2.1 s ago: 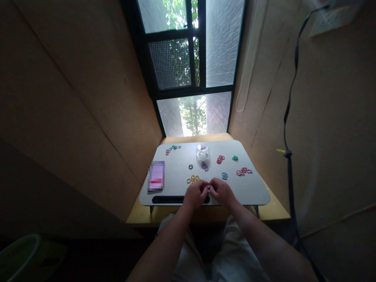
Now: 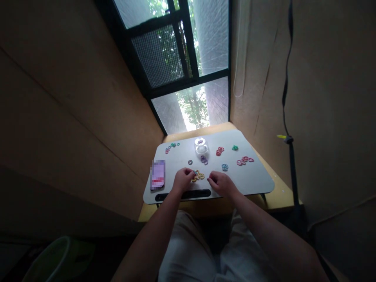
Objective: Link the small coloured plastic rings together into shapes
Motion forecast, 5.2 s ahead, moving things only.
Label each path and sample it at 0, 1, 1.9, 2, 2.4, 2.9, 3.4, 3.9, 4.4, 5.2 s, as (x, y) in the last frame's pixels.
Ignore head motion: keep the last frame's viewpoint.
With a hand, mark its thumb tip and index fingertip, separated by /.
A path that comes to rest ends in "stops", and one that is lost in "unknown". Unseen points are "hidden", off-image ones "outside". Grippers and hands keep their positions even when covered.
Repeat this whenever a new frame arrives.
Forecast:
pink plastic ring: (166, 153) (166, 153) (166, 153) (166, 153) (166, 153) (166, 151) (165, 151) (195, 168) (209, 176) (209, 175)
left hand: (194, 174)/(194, 175) (216, 163)/(216, 164) (220, 162)/(223, 162) (214, 156)/(216, 156) (154, 141)/(155, 142) (168, 153)/(166, 151) (167, 152)/(166, 153) (195, 169)/(195, 169) (209, 178)/(210, 176) (209, 177)/(210, 177)
right hand: (209, 179)/(211, 182) (210, 183)/(212, 186) (209, 182)/(212, 185) (210, 183)/(212, 186) (210, 181)/(213, 185) (209, 181)/(213, 185) (209, 181)/(213, 185) (208, 180)/(205, 175) (211, 175)/(212, 177) (211, 175)/(212, 177)

